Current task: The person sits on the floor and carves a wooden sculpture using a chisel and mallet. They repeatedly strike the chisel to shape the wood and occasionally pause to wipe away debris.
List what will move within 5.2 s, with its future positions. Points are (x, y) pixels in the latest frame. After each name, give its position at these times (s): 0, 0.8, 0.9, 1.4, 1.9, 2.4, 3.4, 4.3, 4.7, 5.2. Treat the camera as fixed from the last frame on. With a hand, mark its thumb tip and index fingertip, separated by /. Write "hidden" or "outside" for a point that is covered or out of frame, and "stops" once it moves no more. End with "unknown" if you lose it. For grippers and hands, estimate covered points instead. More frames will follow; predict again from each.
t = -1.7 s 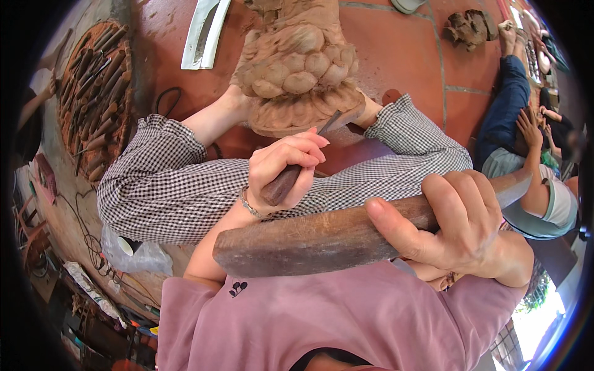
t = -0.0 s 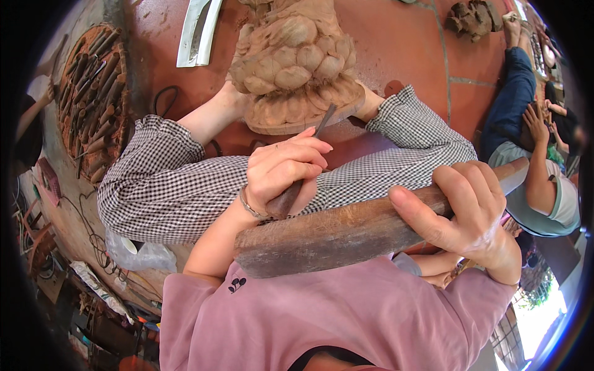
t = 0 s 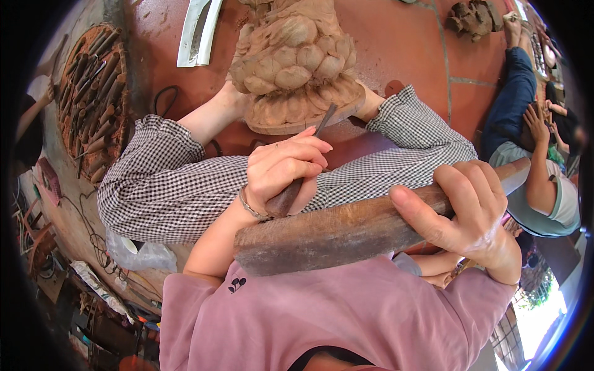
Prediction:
wood-handled metal chisel: (301, 167) (304, 161) (305, 163) (326, 171) (338, 160) (331, 168) (341, 162) (387, 187) (382, 161) (388, 147)
long flat wooden mallet: (379, 224) (389, 218) (385, 228) (396, 225) (415, 206) (415, 218) (414, 209) (410, 141) (392, 120) (392, 120)
left hand: (315, 168)/(315, 169) (317, 161)/(317, 163) (318, 160)/(318, 165) (346, 180)/(349, 179) (362, 199)/(344, 191) (355, 188)/(331, 188) (362, 174)/(345, 180) (418, 230)/(414, 211) (423, 219)/(407, 193) (441, 197)/(424, 165)
right hand: (423, 228)/(384, 198) (414, 226)/(376, 199) (424, 219)/(374, 200) (425, 216)/(399, 207) (435, 183)/(441, 169) (431, 165)/(433, 174) (426, 169)/(438, 177) (402, 152)/(402, 124) (348, 129)/(354, 113) (348, 131)/(354, 111)

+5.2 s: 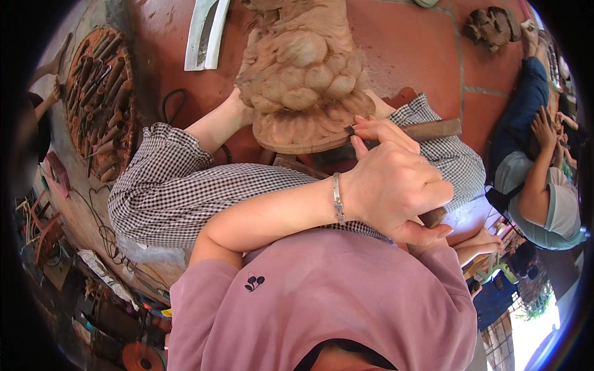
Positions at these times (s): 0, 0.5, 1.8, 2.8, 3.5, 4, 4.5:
wood-handled metal chisel: (394, 173) (386, 185) (387, 180) (393, 173) (399, 171) (392, 173) (386, 175)
left hand: (439, 229)/(426, 196) (426, 244)/(408, 217) (423, 234)/(410, 208) (429, 226)/(419, 202) (447, 228)/(427, 195) (431, 225)/(419, 200) (423, 225)/(412, 204)

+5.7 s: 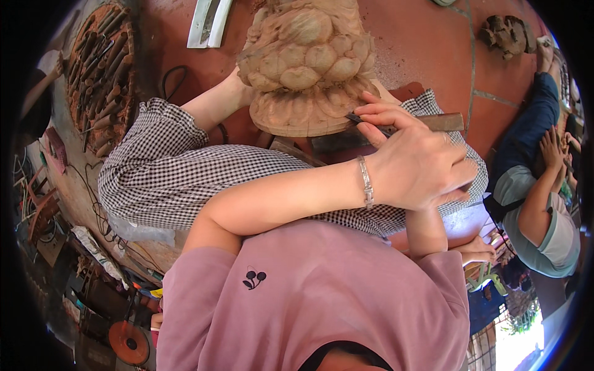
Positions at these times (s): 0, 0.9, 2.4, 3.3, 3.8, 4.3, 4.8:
wood-handled metal chisel: (408, 151) (408, 147) (387, 154) (395, 147) (373, 158) (402, 138) (364, 160)
left hand: (453, 199)/(453, 173) (455, 203)/(458, 171) (427, 184)/(440, 178) (447, 194)/(445, 165) (416, 198)/(415, 183) (458, 183)/(455, 152) (394, 208)/(399, 198)
right hand: (360, 128)/(363, 119) (356, 129)/(363, 118) (346, 135)/(351, 121) (386, 124)/(353, 110) (356, 149)/(344, 114) (375, 135)/(350, 112) (330, 130)/(340, 113)

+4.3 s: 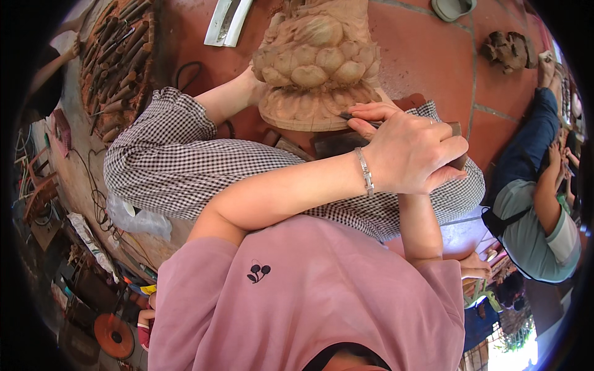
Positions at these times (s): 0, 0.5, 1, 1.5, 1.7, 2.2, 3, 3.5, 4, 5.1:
wood-handled metal chisel: (403, 138) (367, 159) (386, 165) (384, 167) (370, 169) (378, 168) (372, 166) (372, 168) (378, 169) (397, 146)
left hand: (455, 183)/(453, 153) (393, 207)/(399, 197) (417, 232)/(424, 199) (413, 236)/(408, 201) (391, 236)/(392, 209) (402, 240)/(406, 209) (397, 239)/(399, 209) (388, 240)/(392, 210) (402, 234)/(407, 209) (437, 197)/(451, 169)
right hand: (378, 132)/(356, 112) (335, 130)/(346, 114) (349, 145)/(364, 126) (349, 142)/(356, 124) (351, 134)/(357, 121) (348, 136)/(358, 123) (349, 134)/(360, 121) (351, 130)/(360, 120) (352, 138)/(359, 123) (351, 133)/(357, 110)

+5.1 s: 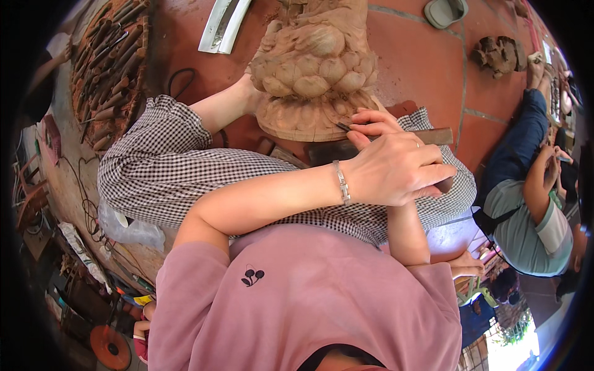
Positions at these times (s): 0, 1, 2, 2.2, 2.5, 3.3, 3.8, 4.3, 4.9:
wood-handled metal chisel: (394, 154) (390, 158) (393, 136) (392, 140) (390, 143) (381, 156) (374, 161) (371, 164) (384, 155)
long flat wooden mallet: hidden (388, 142) (470, 157) (462, 171) (448, 166) (445, 182) (443, 191) (441, 184) (441, 178)
left hand: (432, 201)/(445, 175) (428, 200)/(442, 181) (434, 161)/(442, 140) (429, 168)/(440, 148) (424, 175)/(436, 153) (408, 196)/(424, 178) (398, 209)/(416, 189) (393, 213)/(411, 196) (414, 195)/(430, 174)
right hand: (348, 142)/(355, 119) (386, 143)/(387, 133) (437, 133)/(451, 123) (429, 137)/(442, 130) (431, 136)/(441, 131) (434, 135)/(447, 137) (436, 135)/(449, 141) (434, 133)/(448, 136) (438, 131)/(451, 134)

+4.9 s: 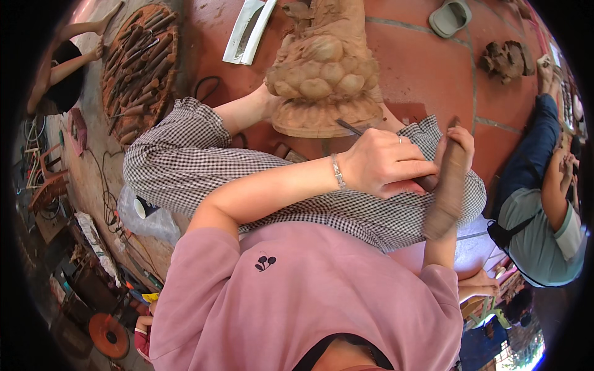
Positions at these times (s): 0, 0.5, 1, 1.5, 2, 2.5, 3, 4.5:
wood-handled metal chisel: (386, 153) (381, 153) (375, 157) (371, 160) (364, 157) (375, 157) (373, 158) (369, 162)
long flat wooden mallet: (448, 182) (443, 179) (439, 186) (440, 188) (433, 181) (457, 188) stops
left hand: (417, 193)/(431, 170) (411, 198)/(425, 174) (402, 207)/(417, 184) (393, 211)/(409, 191) (382, 220)/(394, 191) (420, 201)/(399, 178) (414, 196)/(397, 177) (409, 196)/(391, 183)

